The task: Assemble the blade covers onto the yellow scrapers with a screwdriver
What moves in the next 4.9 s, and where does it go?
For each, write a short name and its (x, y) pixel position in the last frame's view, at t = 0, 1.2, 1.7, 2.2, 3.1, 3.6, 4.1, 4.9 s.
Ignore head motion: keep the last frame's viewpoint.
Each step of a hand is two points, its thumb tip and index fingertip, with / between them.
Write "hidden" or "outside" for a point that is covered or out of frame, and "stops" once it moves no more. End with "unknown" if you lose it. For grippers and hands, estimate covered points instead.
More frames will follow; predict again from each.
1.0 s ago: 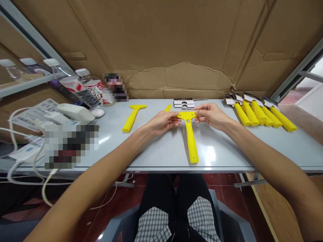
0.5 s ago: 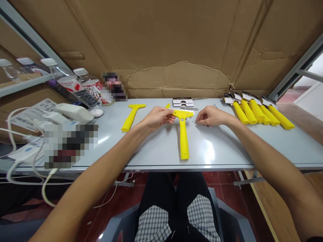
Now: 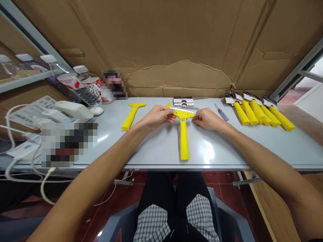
yellow scraper with blade: (184, 130) (191, 136) (190, 136) (190, 137) (187, 129) (187, 130) (184, 122) (178, 117)
left hand: (175, 110)/(177, 115) (184, 115)/(185, 121) (186, 115)/(185, 121) (184, 115)/(185, 121) (177, 109)/(179, 114) (179, 110)/(180, 115) (184, 111)/(178, 103) (183, 119)/(184, 107)
right hand: (195, 121)/(194, 123) (194, 111)/(185, 112) (195, 117)/(183, 119) (195, 117)/(184, 119) (191, 111)/(192, 116) (192, 113)/(193, 117) (194, 110)/(192, 111) (188, 113)/(190, 116)

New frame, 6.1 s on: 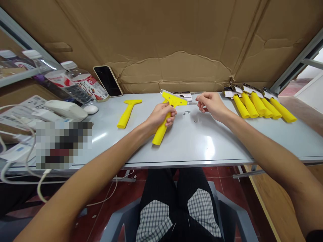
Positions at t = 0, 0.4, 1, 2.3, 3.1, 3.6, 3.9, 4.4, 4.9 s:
small metal screw: hidden hidden (194, 121) (193, 121) (188, 106) (187, 106) (187, 107) (186, 106) (182, 102)
left hand: (177, 113)/(172, 110) (178, 115)/(173, 113) (179, 116)/(175, 112) (179, 115)/(174, 113) (180, 118)/(176, 116) (182, 118)/(176, 118) (182, 118)/(176, 118) (180, 118)/(175, 116) (177, 114)/(172, 113)
right hand: (196, 99)/(197, 102) (194, 105)/(196, 110) (189, 101)/(191, 104) (199, 122)/(194, 124) (188, 108)/(188, 108) (188, 109)/(186, 106) (189, 109)/(186, 105) (189, 102)/(190, 99) (210, 98)/(209, 98)

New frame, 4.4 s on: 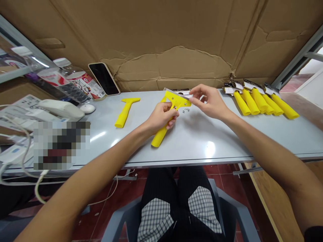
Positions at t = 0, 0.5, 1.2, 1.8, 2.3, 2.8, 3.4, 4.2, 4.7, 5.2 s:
small purple-handled screwdriver: (224, 106) (224, 106) (224, 106) (207, 105) (195, 98) (193, 106) (193, 110) (186, 111) (190, 106) (192, 105)
small metal screw: (185, 103) (181, 99) (185, 104) (185, 106) (181, 107) (181, 108) (181, 109) stops
right hand: (188, 99)/(189, 96) (210, 95)/(209, 95) (208, 107)/(206, 105) (204, 107)/(203, 105) (193, 99)/(197, 96) (195, 105)/(198, 104) (198, 108)/(197, 109) (191, 112)/(185, 109) (187, 99)/(197, 102) (190, 104)/(195, 100)

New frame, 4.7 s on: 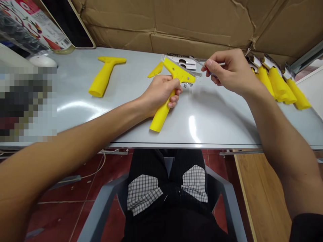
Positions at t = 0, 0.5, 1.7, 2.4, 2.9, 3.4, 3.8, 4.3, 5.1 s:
small purple-handled screwdriver: (208, 69) (211, 67) (205, 79) (211, 70) stops
right hand: (197, 65)/(205, 74) (198, 74)/(204, 70) (196, 78)/(202, 85) (199, 75)/(209, 76) (203, 71)/(213, 69) (203, 78)/(200, 80) (210, 75)/(201, 75) (209, 76)/(203, 78) (204, 78)/(202, 80)

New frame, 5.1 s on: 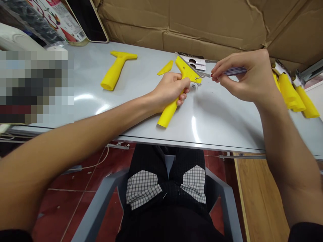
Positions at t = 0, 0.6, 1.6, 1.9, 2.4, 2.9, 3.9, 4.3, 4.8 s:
right hand: (215, 80)/(213, 81) (214, 75)/(222, 69) (216, 69)/(228, 67) (217, 74)/(227, 66) (219, 70)/(225, 66) (221, 73)/(225, 66) (218, 80)/(222, 70) (223, 72)/(226, 71) (212, 77)/(223, 70)

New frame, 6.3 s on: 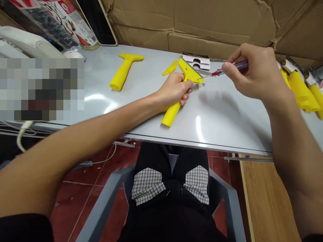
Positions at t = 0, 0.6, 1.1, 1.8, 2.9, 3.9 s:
small purple-handled screwdriver: (225, 70) (225, 71) (225, 74) (226, 72) (223, 73) (222, 84)
right hand: (222, 70)/(228, 69) (222, 75)/(225, 72) (221, 69)/(229, 76) (224, 81)/(230, 69) (218, 76)/(225, 71) (222, 91)/(213, 87)

